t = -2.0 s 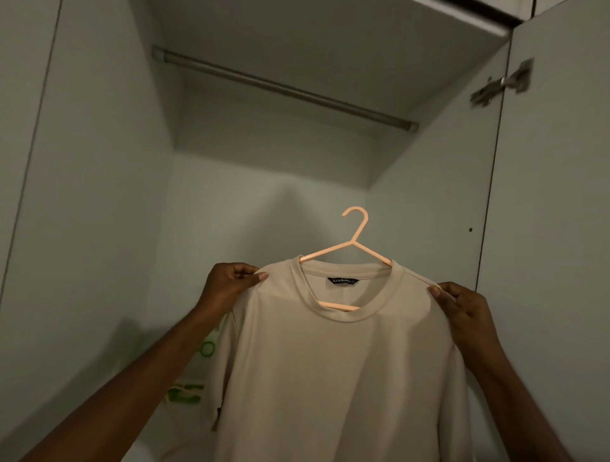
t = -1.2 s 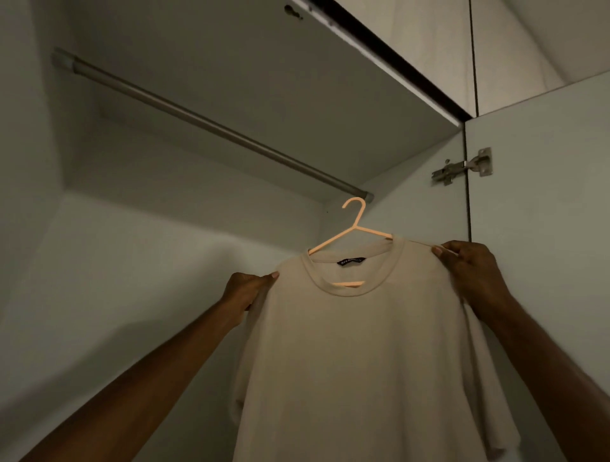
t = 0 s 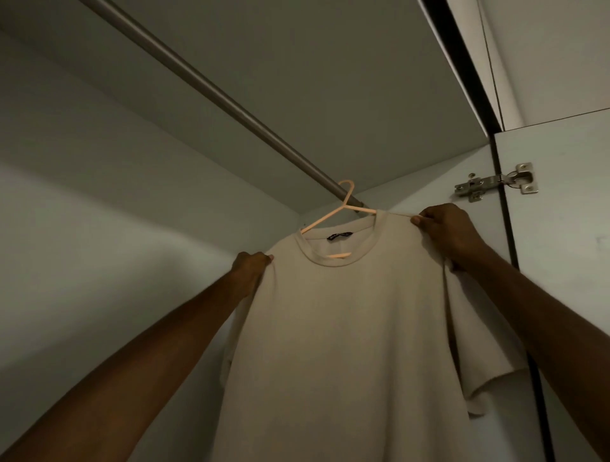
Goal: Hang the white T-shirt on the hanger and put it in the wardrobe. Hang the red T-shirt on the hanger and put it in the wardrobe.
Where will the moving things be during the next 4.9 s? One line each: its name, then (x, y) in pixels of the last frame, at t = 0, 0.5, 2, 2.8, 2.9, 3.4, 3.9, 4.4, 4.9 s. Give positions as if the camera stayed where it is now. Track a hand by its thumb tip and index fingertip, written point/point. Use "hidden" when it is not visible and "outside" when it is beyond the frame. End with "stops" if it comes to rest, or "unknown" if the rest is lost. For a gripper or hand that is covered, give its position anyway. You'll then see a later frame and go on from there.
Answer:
white T-shirt: (351, 341) (355, 346) outside outside outside hidden hidden hidden hidden
peach plastic hanger: (342, 216) (342, 222) (366, 231) hidden hidden hidden hidden hidden hidden
left hand: (276, 259)/(263, 267) (271, 271)/(263, 280) (167, 406)/(171, 377) unknown
right hand: (415, 217)/(420, 234) (417, 224)/(417, 238) (434, 405)/(417, 340) unknown

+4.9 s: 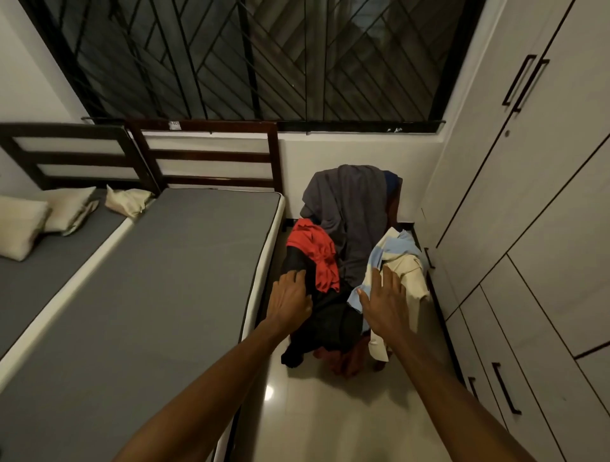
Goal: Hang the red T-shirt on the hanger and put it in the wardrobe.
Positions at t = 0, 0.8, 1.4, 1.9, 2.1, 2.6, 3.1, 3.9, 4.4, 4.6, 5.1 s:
red T-shirt: (316, 250) (316, 250) (313, 247) (310, 242) (313, 232) (353, 239) (386, 262) (405, 259) (381, 257) (373, 261) (389, 272)
left hand: (310, 297)/(301, 271) (312, 229)/(309, 223) (311, 235)/(301, 221) (311, 218)/(311, 226) (308, 209)/(309, 212) (338, 204)/(338, 204) (348, 202)/(347, 205) (405, 240)/(412, 226) (380, 208)/(376, 209) (391, 205)/(382, 207) (407, 198)/(394, 201)
right hand: (359, 290)/(374, 275) (331, 244)/(336, 233) (322, 247)/(325, 248) (317, 227)/(317, 223) (324, 213)/(326, 211) (381, 221)/(386, 217) (436, 241)/(438, 235) (427, 210)/(431, 213) (443, 245)/(439, 251) (435, 246)/(433, 255) (415, 298)/(424, 302)

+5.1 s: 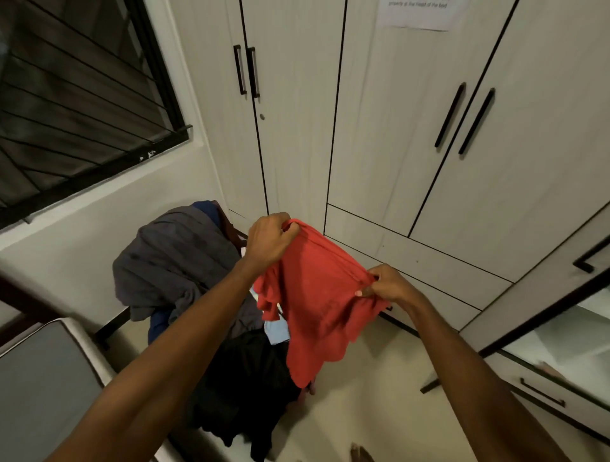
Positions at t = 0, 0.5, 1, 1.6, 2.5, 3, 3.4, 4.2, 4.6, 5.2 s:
red T-shirt: (317, 295) (366, 293) (510, 371) outside outside outside outside outside outside outside
left hand: (293, 226)/(282, 237) (315, 228)/(300, 243) (452, 344)/(453, 322) outside outside outside outside outside outside outside
right hand: (363, 297)/(369, 293) (444, 290)/(439, 281) (552, 335)/(538, 325) outside outside outside outside outside outside outside

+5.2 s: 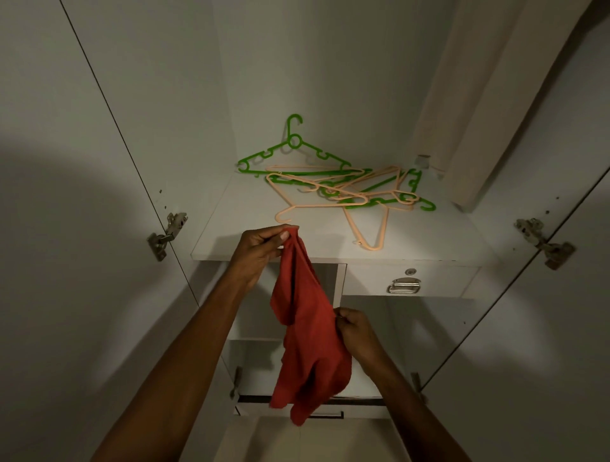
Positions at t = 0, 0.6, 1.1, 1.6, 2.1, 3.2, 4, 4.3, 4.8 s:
red T-shirt: (310, 329) (326, 303) (342, 311) (339, 336) (346, 358) (346, 334) (343, 314) (340, 315) (307, 317)
left hand: (286, 238)/(292, 228) (281, 256)/(289, 246) (304, 288)/(317, 276) (294, 274)/(298, 277) (327, 325)/(342, 331) (359, 239)/(358, 251) (294, 265)/(302, 266) (302, 249)/(297, 262) (319, 269)/(312, 263)
right hand: (336, 316)/(327, 318) (369, 293)/(378, 255) (355, 308)/(386, 235) (381, 315)/(393, 313) (390, 272)/(384, 266) (391, 290)/(385, 280) (422, 276)/(409, 279) (407, 282)/(393, 275) (374, 275)/(370, 272)

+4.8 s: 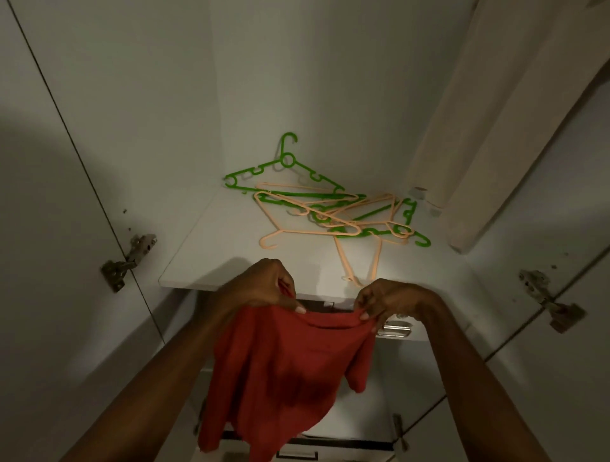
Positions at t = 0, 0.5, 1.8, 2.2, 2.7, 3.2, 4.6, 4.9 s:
red T-shirt: (284, 367) (281, 326) (234, 397) (238, 405) (243, 372) (235, 404) (273, 406) (290, 382)
peach plastic hanger: (300, 218) (300, 218) (335, 274) (350, 260) (362, 262) (311, 298) (333, 321) (339, 321)
left hand: (303, 313)/(295, 304) (292, 273)/(286, 274) (270, 309)/(270, 309) (267, 292)/(268, 289) (272, 291)/(274, 282) (256, 302)/(265, 303) (251, 285)/(263, 288) (259, 281)/(267, 283)
right hand: (364, 320)/(359, 315) (321, 245)/(313, 232) (346, 276)/(340, 270) (396, 257)/(355, 282) (366, 261)/(359, 291) (344, 289)/(332, 310) (375, 310)/(365, 339) (371, 304)/(365, 330)

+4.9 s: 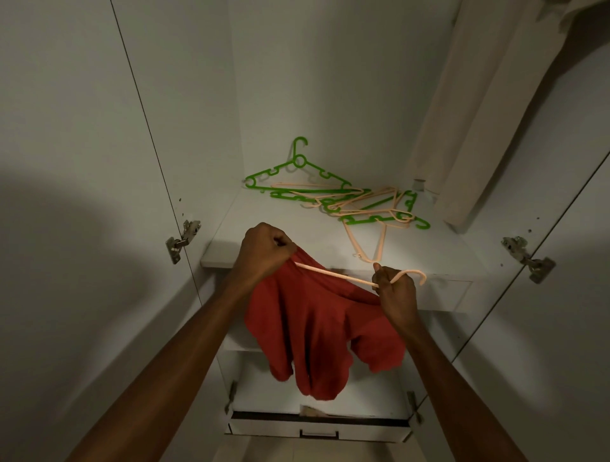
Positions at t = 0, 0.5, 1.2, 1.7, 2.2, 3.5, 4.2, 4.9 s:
red T-shirt: (316, 324) (325, 326) (309, 337) (317, 325) (316, 336) (319, 349) (330, 325) (337, 315)
peach plastic hanger: (353, 284) (373, 289) (340, 290) (351, 278) (340, 283) (330, 280) (333, 243) (326, 230)
left hand: (289, 248)/(294, 249) (304, 243)/(307, 245) (313, 254)/(311, 259) (304, 285)/(300, 270) (296, 282)/(295, 270) (317, 288)/(315, 289) (311, 240)/(318, 248) (303, 229)/(312, 238)
right hand: (378, 265)/(374, 287) (364, 261)/(371, 278) (340, 273)/(332, 279) (354, 263)/(343, 269) (345, 266)/(335, 274) (331, 262)/(326, 269) (407, 282)/(405, 280) (431, 275)/(420, 271)

